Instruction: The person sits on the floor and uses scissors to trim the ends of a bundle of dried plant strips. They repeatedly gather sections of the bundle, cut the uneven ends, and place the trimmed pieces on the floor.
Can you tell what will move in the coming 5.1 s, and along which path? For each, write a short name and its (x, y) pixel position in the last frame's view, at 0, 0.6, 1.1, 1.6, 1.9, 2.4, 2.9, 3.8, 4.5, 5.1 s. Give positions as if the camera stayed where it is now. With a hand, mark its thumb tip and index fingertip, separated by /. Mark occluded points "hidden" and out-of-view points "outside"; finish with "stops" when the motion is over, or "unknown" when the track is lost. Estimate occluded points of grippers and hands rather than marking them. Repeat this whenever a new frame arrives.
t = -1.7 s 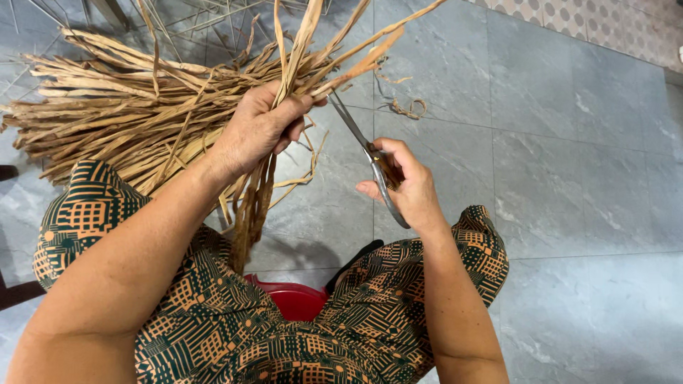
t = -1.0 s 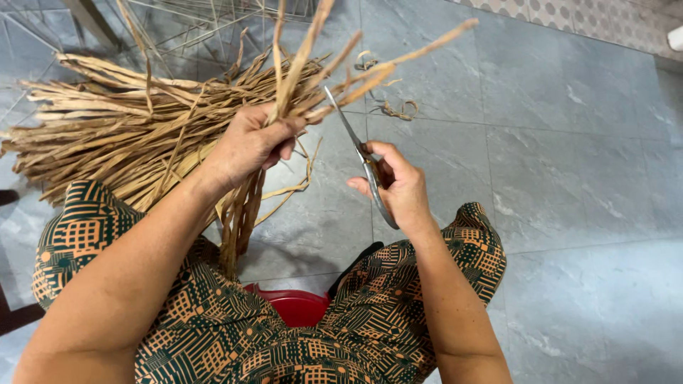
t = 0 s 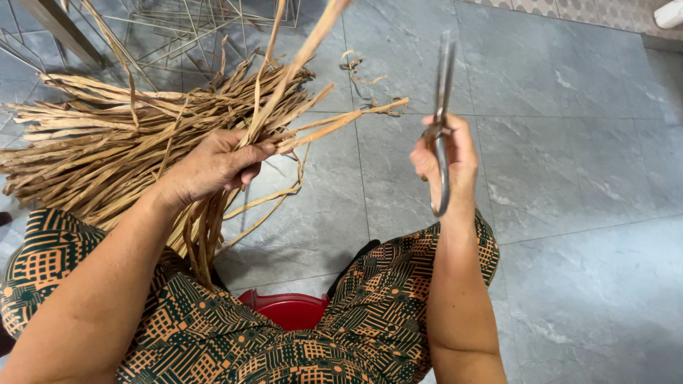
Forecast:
metal scissors: (439, 128) (392, 131) (413, 135) (420, 131) (409, 133) (413, 130) (403, 135) (320, 145) (387, 130) (369, 124)
bundle of dried plant strips: (245, 147) (266, 169) (248, 150) (245, 152) (251, 158) (254, 164) (268, 183) (290, 126) (361, 137) (259, 114)
left hand: (270, 148)/(268, 166) (290, 170)/(293, 176) (276, 146)/(262, 155) (273, 151)/(264, 141) (279, 160)/(271, 149) (281, 165)/(274, 154) (294, 199)/(291, 181) (301, 71)/(305, 96) (368, 152)/(337, 95) (277, 91)/(276, 98)
right hand: (405, 153)/(421, 126) (370, 157)/(384, 127) (389, 162)/(404, 124) (393, 157)/(411, 130) (388, 157)/(403, 125) (389, 151)/(404, 128) (385, 164)/(396, 127) (301, 173)/(312, 127) (359, 124)/(370, 105) (344, 133)/(357, 116)

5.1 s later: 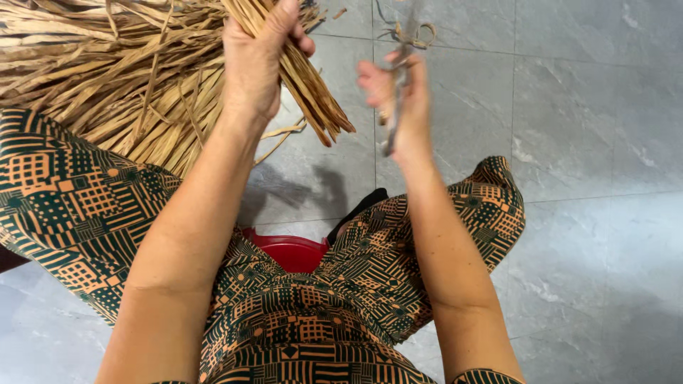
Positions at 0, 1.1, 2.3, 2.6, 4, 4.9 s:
metal scissors: (401, 69) (408, 139) (438, 118) (549, 34) (431, 45) (447, 54)
bundle of dried plant strips: (272, 37) (399, 65) (399, 127) stops
bundle of dried plant strips: hidden hidden hidden (249, 103) (259, 61) (240, 88)
left hand: (296, 10)/(295, 20) (249, 127)/(241, 110) (231, 127)/(226, 122) (255, 117)/(249, 111) (279, 30)/(298, 42) (260, 100)/(254, 115)
right hand: (371, 76)/(388, 58) (398, 145)/(410, 142) (425, 106)/(434, 112) (523, 24)/(526, 19) (395, 72)/(415, 38) (408, 76)/(428, 41)

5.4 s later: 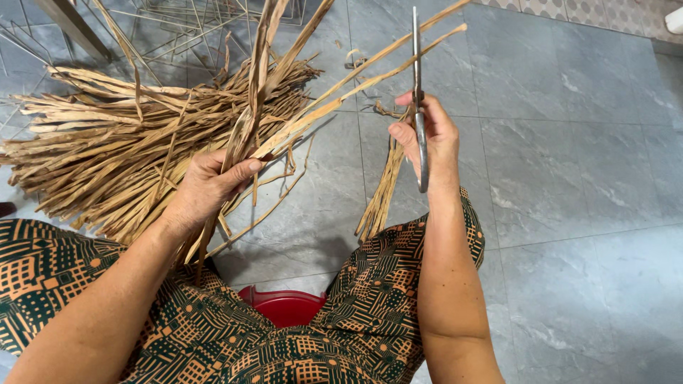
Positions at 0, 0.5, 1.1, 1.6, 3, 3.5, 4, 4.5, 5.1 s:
metal scissors: (418, 102) (410, 109) (433, 82) (426, 86) (390, 118) (388, 116) (462, 96) (474, 83) (388, 117)
bundle of dried plant strips: (237, 160) (232, 159) (238, 177) (241, 165) (246, 158) (247, 161) (231, 153) (229, 155) (219, 155)
left hand: (257, 167)/(256, 177) (254, 164)/(252, 172) (258, 184)/(259, 178) (257, 172)/(258, 164) (255, 166)/(256, 146) (261, 170)/(261, 155) (247, 159)/(247, 170) (247, 162)/(254, 166) (239, 149)/(254, 154)
right hand: (386, 126)/(402, 100) (384, 132)/(396, 110) (410, 101)/(414, 79) (400, 112)/(409, 99) (368, 144)/(380, 115) (364, 137)/(377, 115) (440, 107)/(444, 93) (448, 92)/(451, 89) (365, 142)/(376, 117)

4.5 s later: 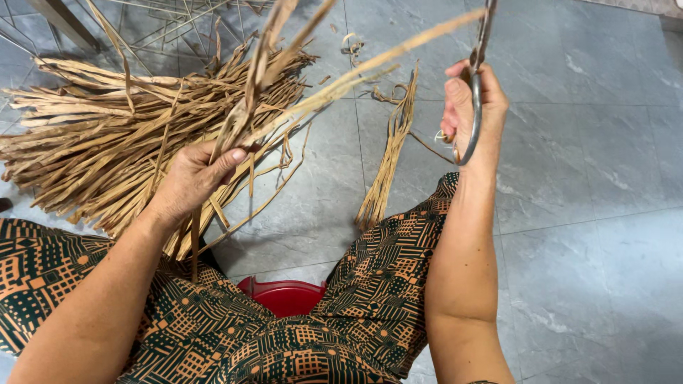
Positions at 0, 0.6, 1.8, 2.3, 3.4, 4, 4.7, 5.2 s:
metal scissors: (475, 69) (386, 107) (394, 94) (288, 184) (409, 185) (420, 133) (522, 111) (493, 109)
bundle of dried plant strips: (224, 149) (214, 148) (214, 141) (224, 136) (405, 160) (393, 160) stops
bundle of dried plant strips: hidden hidden hidden hidden hidden hidden (250, 170) (252, 140)
left hand: (243, 156)/(250, 160) (234, 143)/(249, 148) (238, 139)/(244, 141) (209, 95)/(225, 101) (199, 140)/(193, 136) (234, 205)/(223, 197) (249, 182)/(235, 174) (276, 140)/(266, 129)
right hand: (447, 80)/(451, 76) (363, 133)/(374, 107) (366, 117)/(376, 98) (260, 197)/(269, 160) (399, 182)/(412, 188) (408, 127)/(415, 133) (514, 107)/(500, 105) (481, 106)/(471, 102)

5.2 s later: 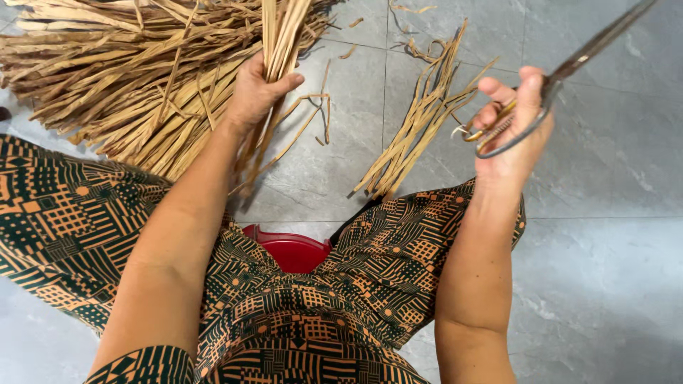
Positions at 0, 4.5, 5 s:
metal scissors: (550, 85) (419, 92) (405, 94)
right hand: (538, 79)/(526, 73) (385, 109)/(398, 102) (377, 105)/(382, 109)

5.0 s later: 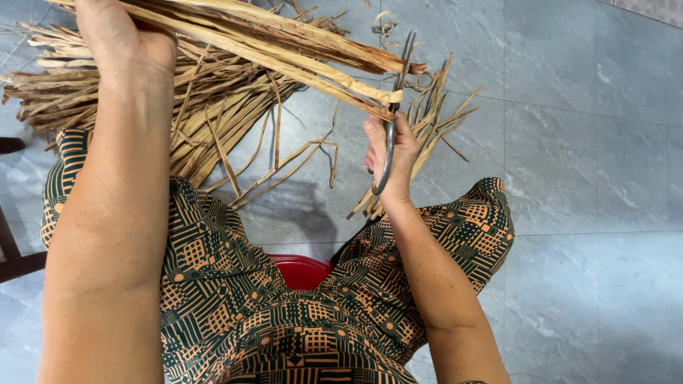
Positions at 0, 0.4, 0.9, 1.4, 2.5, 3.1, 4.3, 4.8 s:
metal scissors: (394, 109) (410, 111) (316, 145) (376, 117) (408, 93) (408, 97) (395, 94) (442, 90)
bundle of dried plant strips: hidden hidden (257, 44) (247, 43) (258, 87) (265, 96) (276, 108) (256, 90)
right hand: (369, 119)/(374, 123) (387, 115)/(392, 112) (289, 165)/(314, 135) (346, 133)/(358, 112) (373, 113)/(393, 88) (377, 124)/(400, 95) (366, 126)/(390, 95) (402, 114)/(420, 86)

